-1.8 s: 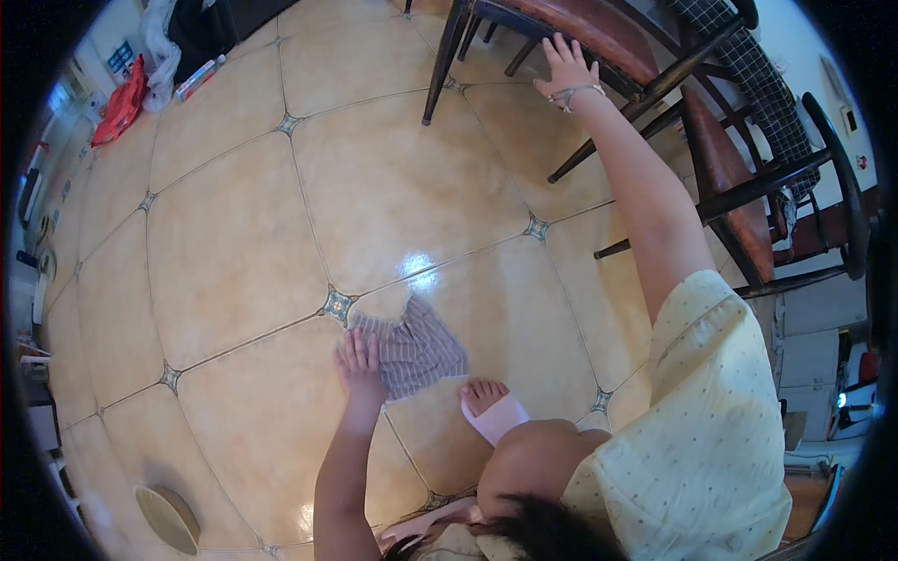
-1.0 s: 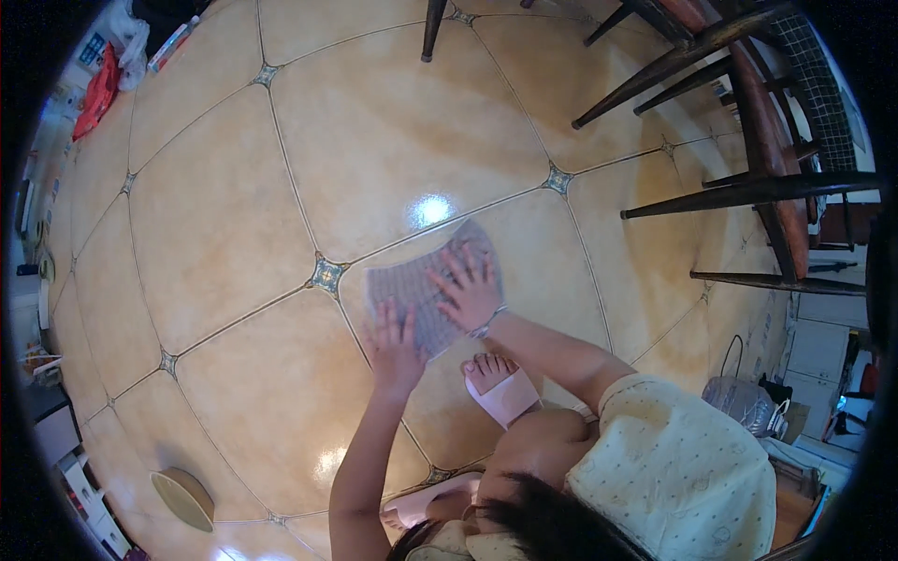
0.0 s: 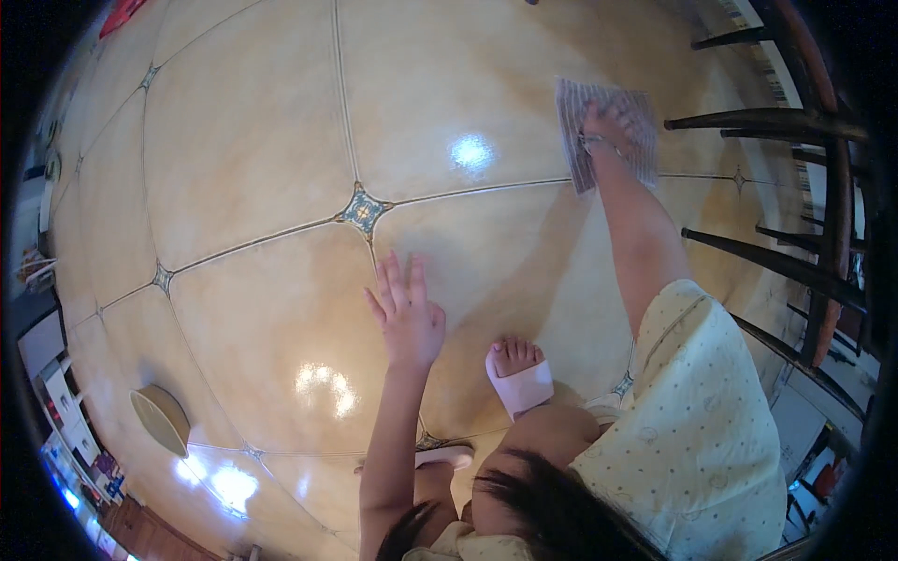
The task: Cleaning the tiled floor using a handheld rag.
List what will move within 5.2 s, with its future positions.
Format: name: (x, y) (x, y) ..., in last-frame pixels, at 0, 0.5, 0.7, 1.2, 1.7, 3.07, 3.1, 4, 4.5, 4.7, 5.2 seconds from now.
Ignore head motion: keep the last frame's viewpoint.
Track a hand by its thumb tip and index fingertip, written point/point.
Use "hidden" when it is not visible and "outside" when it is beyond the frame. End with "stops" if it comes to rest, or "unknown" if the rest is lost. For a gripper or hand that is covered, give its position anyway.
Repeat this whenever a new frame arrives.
striped gray rag: (606, 135) (349, 177) (354, 307) (543, 140) (624, 300) (391, 251) (386, 246) (396, 319) (366, 414) (346, 428) (297, 430)
left hand: (429, 307)/(414, 257) (347, 309)/(300, 273) (330, 302)/(288, 273) unknown
right hand: (590, 98)/(616, 95) (320, 216)/(306, 174) (345, 371)/(313, 346) (536, 130)/(538, 112) (617, 290)/(640, 273) (375, 283)/(344, 254) (368, 267)/(338, 238) (411, 342)/(368, 333) (388, 423)/(365, 437) (366, 435)/(349, 448) (296, 441)/(281, 446)

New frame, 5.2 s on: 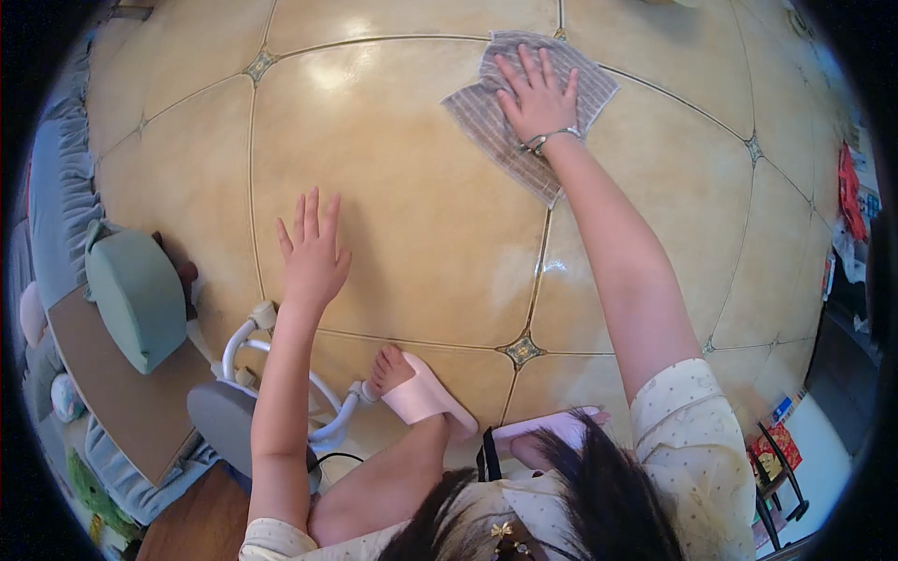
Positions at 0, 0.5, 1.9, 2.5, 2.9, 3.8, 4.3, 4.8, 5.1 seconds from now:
striped gray rag: (530, 112) (626, 156) hidden (612, 263) (597, 289) (588, 317) stops
gray rolling stool with white frame: (267, 407) (267, 407) (386, 501) (430, 503) (431, 525) outside stops
left hand: (333, 249)/(331, 196) (298, 290)/(292, 238) (396, 385)/(391, 376) (392, 350)/(387, 339) (395, 359)/(384, 351) (467, 350)/(495, 316) (524, 353)/(537, 311) (518, 350)/(539, 305) (518, 347)/(539, 304)
right hand: (502, 90)/(500, 56) (612, 145)/(624, 115) unknown

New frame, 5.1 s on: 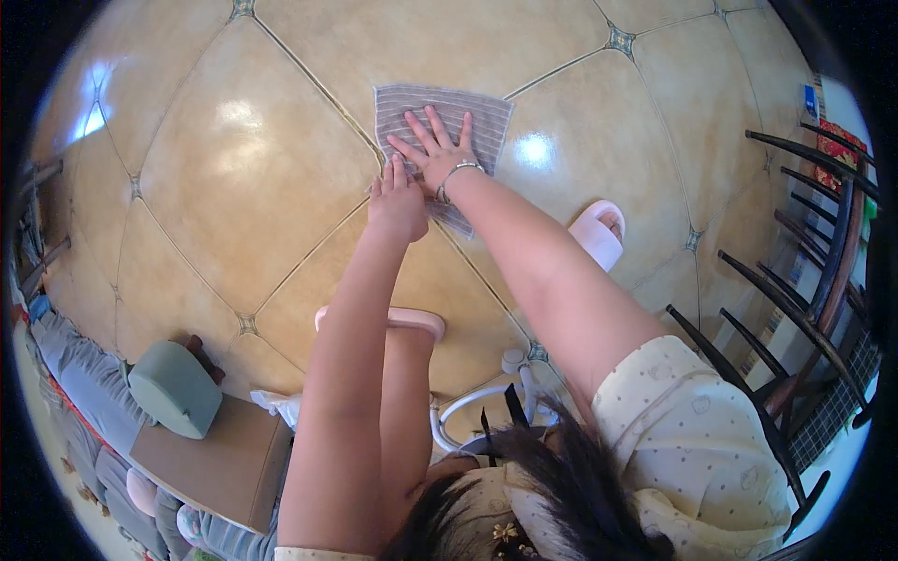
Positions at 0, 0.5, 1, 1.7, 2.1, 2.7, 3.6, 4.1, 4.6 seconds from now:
striped gray rag: (443, 150) (443, 146) (457, 255) (463, 296) (396, 227) (337, 290) (461, 355) (481, 349) (489, 309)
left hand: (411, 210)/(405, 171) (403, 195)/(402, 148) (444, 314)/(428, 281) (468, 325)/(450, 309) (382, 261)/(366, 237) (356, 338)/(325, 321) (473, 389)/(453, 376) (492, 388)/(469, 374) (494, 347)/(470, 327)
right hand: (413, 178)/(392, 136) (411, 157)/(394, 118) (437, 286)/(419, 258) (444, 316)/(425, 296) (368, 227)/(343, 205) (326, 320)/(305, 303) (456, 381)/(438, 372) (474, 377)/(456, 367) (472, 329)/(458, 314)

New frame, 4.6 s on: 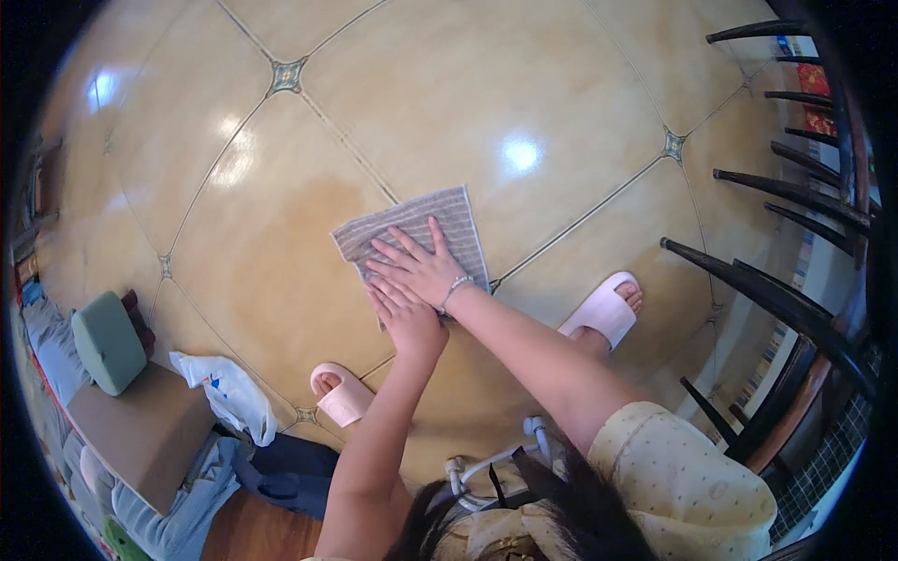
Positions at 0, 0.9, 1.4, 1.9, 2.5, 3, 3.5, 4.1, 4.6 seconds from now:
striped gray rag: (414, 257) (568, 82) (524, 170) (471, 320) (572, 292) (610, 190) (582, 167) (558, 170) (509, 294)
left hand: (429, 311)/(389, 280) (545, 120)/(536, 63) (489, 227)/(476, 177) (478, 367)/(454, 341) (545, 321)/(542, 287) (582, 207)/(582, 169) (560, 172)/(565, 139) (511, 203)/(522, 164) (477, 347)/(471, 305)
right hand: (393, 283)/(371, 261) (540, 77)/(546, 43) (488, 184)/(486, 144) (459, 350)/(439, 332) (547, 293)/(546, 268) (592, 176)/(596, 148) (565, 153)/(575, 128) (521, 182)/(534, 144) (481, 313)/(476, 286)

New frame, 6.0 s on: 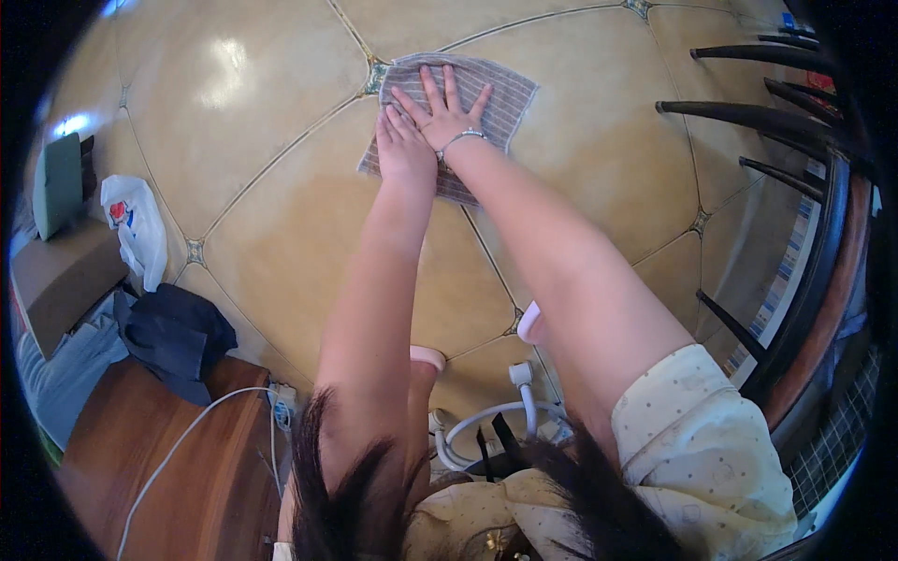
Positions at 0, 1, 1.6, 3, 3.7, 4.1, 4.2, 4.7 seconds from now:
striped gray rag: (449, 123) (437, 172) (432, 305) (300, 218) (431, 321) (401, 312) (385, 311) (301, 279)
left hand: (416, 162)/(401, 112) (395, 237)/(393, 189) (429, 341)/(416, 321) (311, 267)/(284, 246) unknown
right hand: (401, 120)/(393, 88) (401, 194)/(392, 155) (420, 330)/(398, 311) (287, 247)/(267, 230) (427, 347)/(403, 337) (387, 340)/(364, 331) (371, 339)/(349, 330) (285, 308)/(267, 298)

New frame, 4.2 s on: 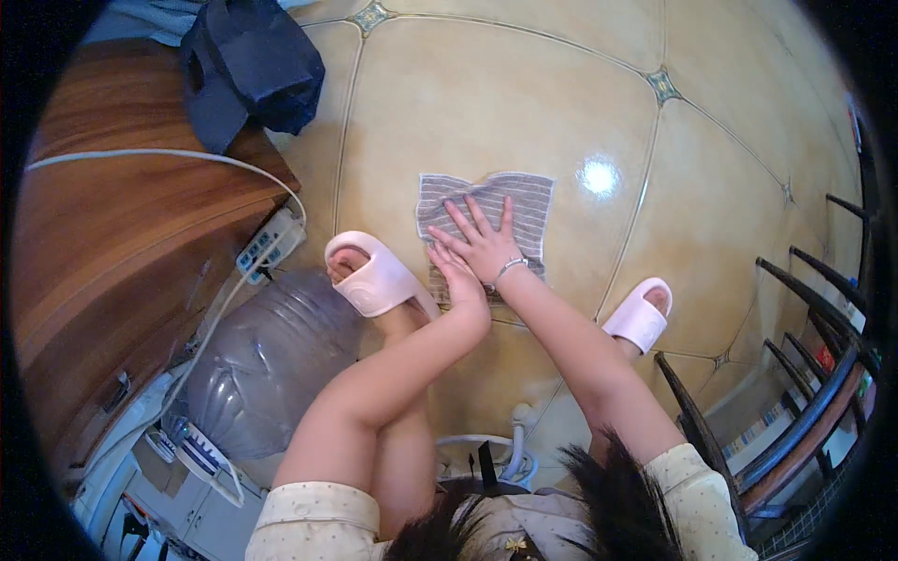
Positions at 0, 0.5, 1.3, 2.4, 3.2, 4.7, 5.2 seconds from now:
striped gray rag: (484, 236) (428, 131) (511, 65) (528, 258) (518, 177) (532, 231) (546, 295)
left hand: (463, 274)/(451, 246) (400, 163)/(381, 142) (483, 86)/(474, 59) (488, 295)/(494, 261) (492, 206)/(492, 170) (498, 257)/(503, 226) (509, 294)/(540, 252)
right hand: (448, 254)/(431, 226) (382, 145)/(367, 121) (486, 67)/(486, 39) (494, 266)/(502, 234) (497, 175)/(502, 139) (508, 233)/(515, 199) (549, 276)/(556, 228)

